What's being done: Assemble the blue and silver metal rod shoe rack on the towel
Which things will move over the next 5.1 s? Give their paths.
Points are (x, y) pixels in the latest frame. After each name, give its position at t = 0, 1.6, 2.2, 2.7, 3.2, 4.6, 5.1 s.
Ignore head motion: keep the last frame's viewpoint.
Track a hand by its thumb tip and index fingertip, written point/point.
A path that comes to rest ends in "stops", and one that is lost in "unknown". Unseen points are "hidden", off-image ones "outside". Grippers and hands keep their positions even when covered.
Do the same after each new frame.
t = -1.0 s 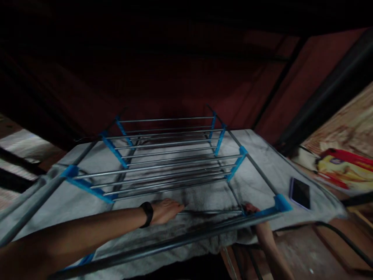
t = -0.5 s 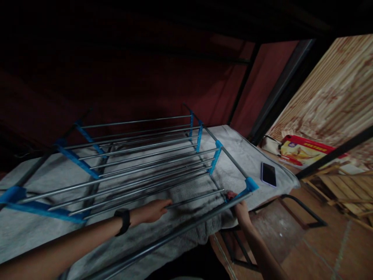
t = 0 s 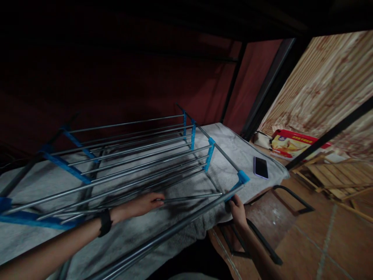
blue and silver shoe rack: (140, 170) (146, 196) stops
silver metal rod: hidden (167, 272) (186, 270) (182, 262) (176, 266) (176, 252) (177, 252)
right hand: (229, 201)/(227, 196) (221, 214)/(215, 205) (218, 238)/(216, 228) (216, 254)/(211, 239) unknown

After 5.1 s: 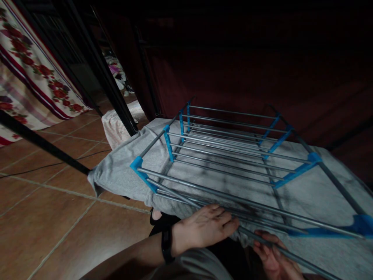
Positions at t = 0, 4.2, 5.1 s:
blue and silver shoe rack: (224, 166) (235, 151) (234, 151)
silver metal rod: (227, 222) (232, 202) (237, 202)
left hand: (228, 229)/(238, 224) (303, 225)/(305, 226) (247, 209)/(249, 205)
right hand: (271, 248)/(265, 237) (314, 240)/(328, 222) (314, 239)/(327, 222)

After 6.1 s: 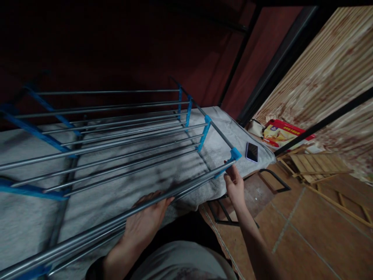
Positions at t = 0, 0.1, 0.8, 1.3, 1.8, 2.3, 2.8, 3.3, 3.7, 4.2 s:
blue and silver shoe rack: (134, 148) (135, 149) (144, 141) (144, 145) (130, 150) (128, 153) (128, 153) (127, 154) stops
silver metal rod: (154, 205) (155, 206) (161, 203) (161, 205) (146, 209) (149, 208) (133, 222) (131, 222) (129, 224) (127, 225)
left hand: (169, 200)/(167, 199) (169, 201)/(167, 198) (171, 199)/(166, 196) (171, 199)/(167, 200) (169, 199)/(169, 198) (164, 207)/(171, 196) (98, 268)/(104, 266) outside outside outside
right hand: (225, 176)/(227, 162) (225, 176)/(227, 162) (225, 176)/(227, 160) (226, 176)/(228, 161) (223, 179)/(231, 166) (183, 200)/(182, 193) (176, 198)/(183, 198) (177, 197)/(183, 196) stops

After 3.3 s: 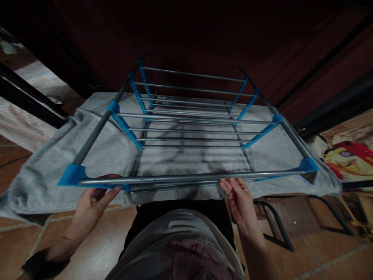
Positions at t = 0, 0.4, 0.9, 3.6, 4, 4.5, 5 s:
right hand: (231, 179)/(234, 181) (232, 180)/(234, 181) (231, 180)/(233, 179) (206, 182)/(206, 185) stops

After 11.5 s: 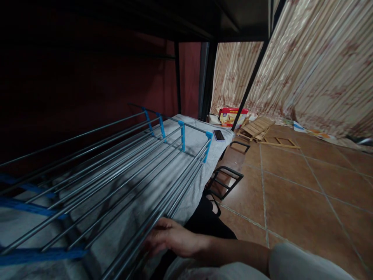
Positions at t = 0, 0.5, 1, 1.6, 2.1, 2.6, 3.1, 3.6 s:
blue and silver shoe rack: (119, 171) (119, 171) (119, 171) (132, 166) (133, 165) (134, 165) stops
silver metal rod: (163, 216) (170, 203) (176, 193) stops
right hand: (149, 243)/(144, 238) (193, 191)/(191, 189) (215, 154)/(216, 147) (208, 144)/(208, 134) (208, 141)/(207, 138) (209, 142)/(208, 138) (208, 142)/(208, 139) (208, 142)/(208, 141)

